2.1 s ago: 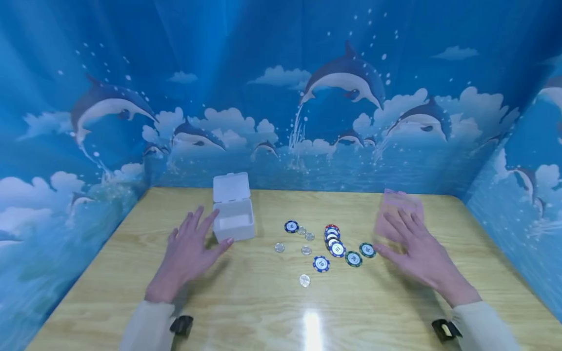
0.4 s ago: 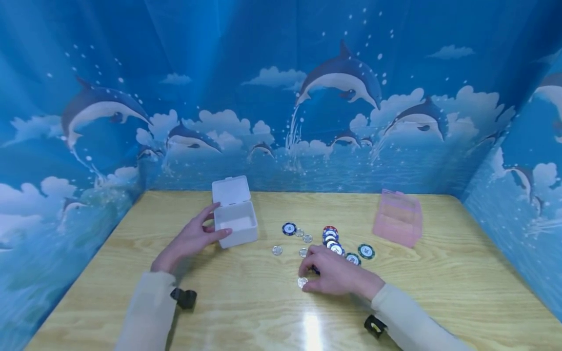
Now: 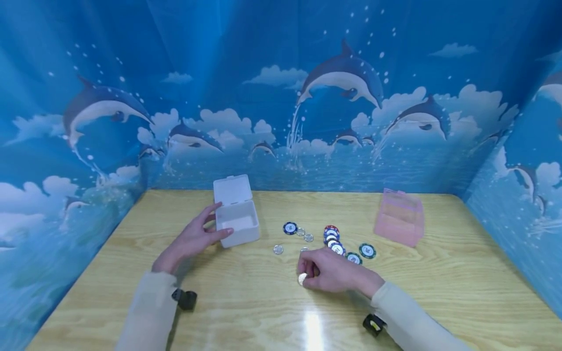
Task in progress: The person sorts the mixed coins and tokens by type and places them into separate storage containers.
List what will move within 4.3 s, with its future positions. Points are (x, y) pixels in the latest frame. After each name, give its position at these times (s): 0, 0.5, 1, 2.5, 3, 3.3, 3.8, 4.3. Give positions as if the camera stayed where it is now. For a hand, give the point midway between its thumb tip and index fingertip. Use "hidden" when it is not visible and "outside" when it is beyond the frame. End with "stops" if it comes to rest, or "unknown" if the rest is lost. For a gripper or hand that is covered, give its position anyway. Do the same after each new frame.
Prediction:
white plastic box with hinged lid: (236, 216) (241, 217) (243, 218) (249, 217) stops
silver coin: (303, 279) (300, 262) (297, 240) (266, 219) hidden hidden hidden hidden
left hand: (225, 215) (229, 218) (231, 220) (237, 220) stops
right hand: (301, 282) (300, 264) (296, 241) (267, 218) (263, 216) (265, 215) (266, 225) (275, 232)

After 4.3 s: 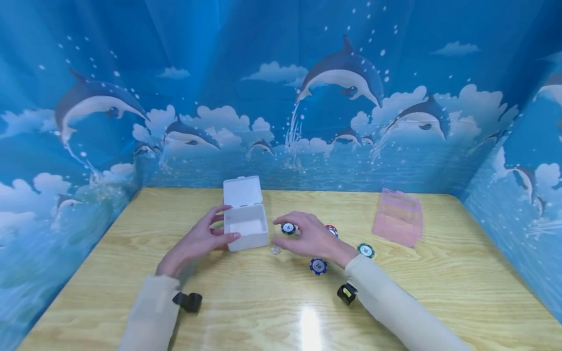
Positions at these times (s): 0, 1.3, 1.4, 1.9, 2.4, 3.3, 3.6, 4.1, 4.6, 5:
silver coin: (302, 252) (302, 252) (302, 252) (303, 251) (305, 249) (306, 248) (307, 246) (306, 244) (303, 239) (299, 234)
right hand: (273, 232) (296, 247) (296, 248) (297, 249) (300, 250) (301, 249) (304, 250) (306, 249) (302, 240) (298, 235)

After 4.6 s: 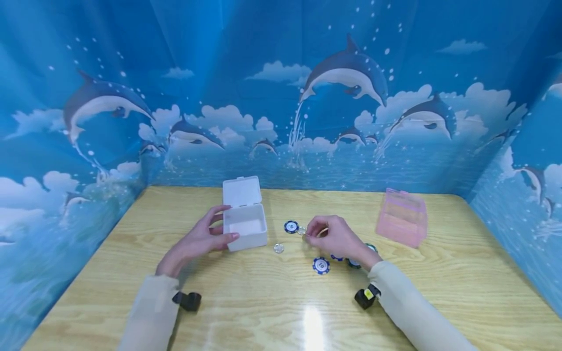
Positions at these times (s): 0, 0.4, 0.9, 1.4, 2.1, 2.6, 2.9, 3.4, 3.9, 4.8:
silver coin: (306, 238) (302, 233) (299, 228) (289, 225) (275, 221) (267, 216) (261, 215) (247, 233) stops
right hand: (305, 240) (301, 234) (298, 229) (291, 223) (275, 219) (268, 214) (262, 213) (260, 211) (265, 210) (286, 207)

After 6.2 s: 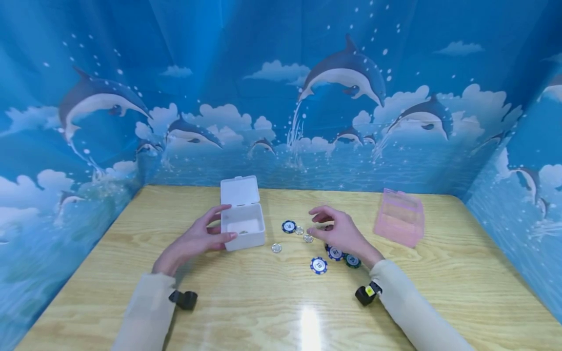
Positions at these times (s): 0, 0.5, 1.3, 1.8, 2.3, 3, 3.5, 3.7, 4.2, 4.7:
silver coin: (308, 239) (308, 239) (308, 239) (307, 236) (306, 237) (307, 236) (305, 231) (304, 228) (299, 224) (290, 223)
right hand: (307, 222) (304, 234) (303, 235) (303, 237) (305, 240) (305, 241) (304, 232) (304, 229) (299, 224) (291, 223)

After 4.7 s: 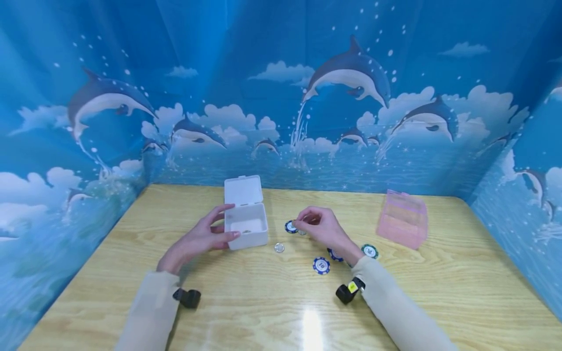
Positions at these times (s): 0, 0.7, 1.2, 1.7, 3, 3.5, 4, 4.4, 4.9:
silver coin: (293, 223) (279, 220) (270, 215) (262, 214) (247, 229) stops
right hand: (294, 223) (279, 220) (270, 214) (261, 212) (263, 212) (271, 211) (290, 208) (298, 211) (300, 224)

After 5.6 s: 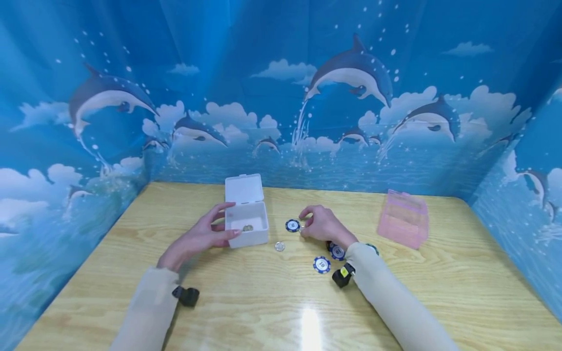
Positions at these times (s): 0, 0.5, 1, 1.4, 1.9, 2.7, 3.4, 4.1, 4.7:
silver coin: (304, 229) (306, 229) (303, 228) (306, 230) (303, 229) (304, 228) (293, 218) (277, 212) (265, 210)
right hand: (299, 227) (303, 230) (301, 231) (302, 231) (301, 232) (302, 231) (291, 217) (277, 211) (265, 210)

